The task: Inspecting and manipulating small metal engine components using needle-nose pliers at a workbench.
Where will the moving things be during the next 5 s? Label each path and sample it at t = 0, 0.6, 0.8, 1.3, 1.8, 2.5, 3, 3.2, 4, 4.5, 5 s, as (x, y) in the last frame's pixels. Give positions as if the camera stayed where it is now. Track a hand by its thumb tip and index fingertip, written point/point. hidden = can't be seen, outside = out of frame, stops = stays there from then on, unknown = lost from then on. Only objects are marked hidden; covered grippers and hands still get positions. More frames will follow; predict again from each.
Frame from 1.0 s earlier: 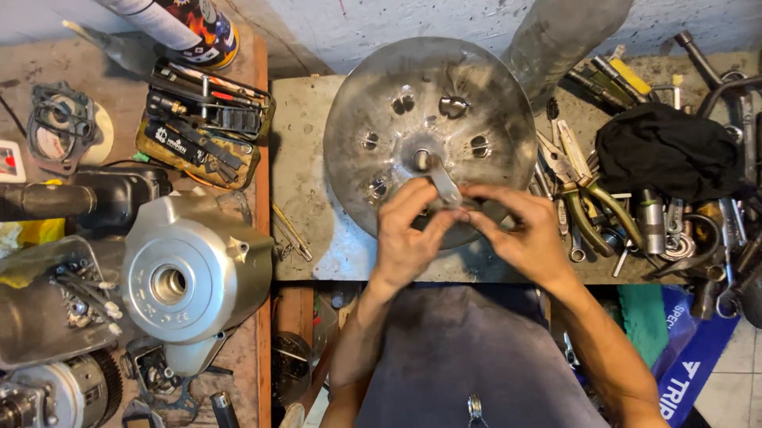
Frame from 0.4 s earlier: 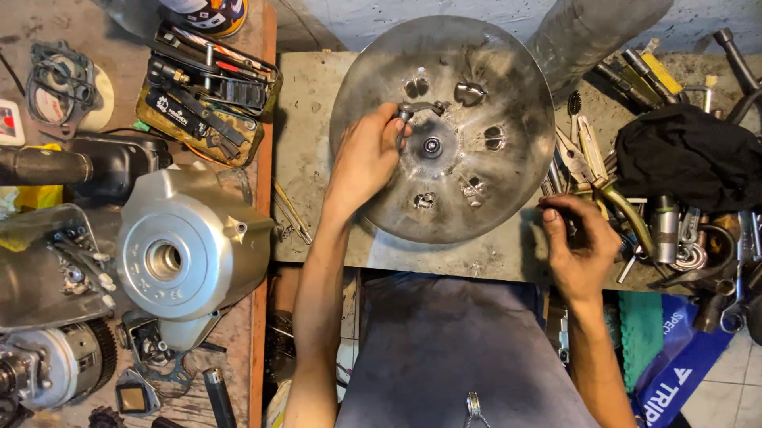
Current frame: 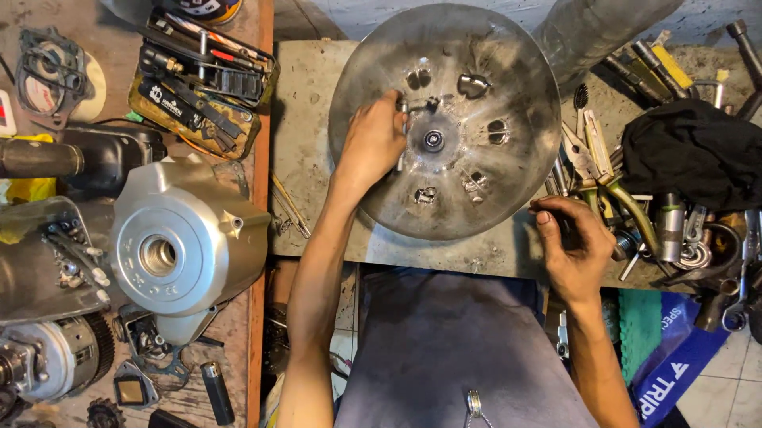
steel shaft with lever arm: (402, 136) (439, 128) (450, 140) (487, 150) (543, 181) (528, 205) (510, 198) (507, 205) (467, 168) (407, 149) (407, 146)
black cloth rag: (693, 155) (693, 155) (693, 155) outside (538, 189) (539, 189) (645, 177) (551, 190) (735, 151) (626, 130) (626, 130)
left hand: (401, 117)/(396, 96) (422, 123)/(421, 96) (429, 129)/(432, 103) (459, 162)/(458, 141) (496, 189)/(500, 177) (506, 217)/(515, 228) (466, 215)/(464, 201) (474, 200)/(490, 194) (440, 200)/(425, 187) (402, 116)/(396, 98) (411, 112)/(414, 97)
right hand: (541, 210)/(544, 201) (542, 209)/(547, 200) (609, 191)/(610, 187) outside (537, 225)/(536, 154) (565, 188)/(548, 172) (683, 246)/(631, 118) (521, 223)/(564, 166) (719, 162)/(731, 144) (606, 171)/(615, 169) (600, 171)/(602, 168)

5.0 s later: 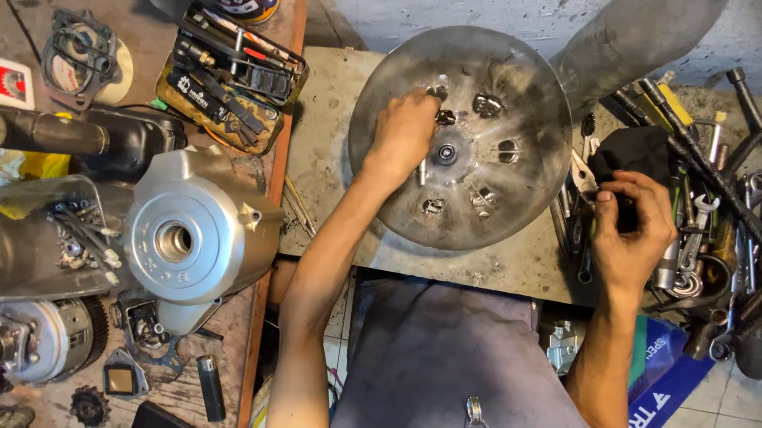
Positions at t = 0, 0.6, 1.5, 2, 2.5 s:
steel shaft with lever arm: (423, 157) (440, 157) stops
black cloth rag: (632, 158) (578, 154) (572, 335) (670, 248) (669, 250)
left hand: (430, 125)/(434, 111) (362, 244)/(360, 237) (557, 303)/(570, 289) (647, 274)/(637, 243) (471, 208)/(462, 195)
right hand: (608, 196)/(610, 193) (575, 189)/(582, 186) (564, 341)/(577, 309) (685, 241)/(632, 238) (702, 240)/(664, 236)

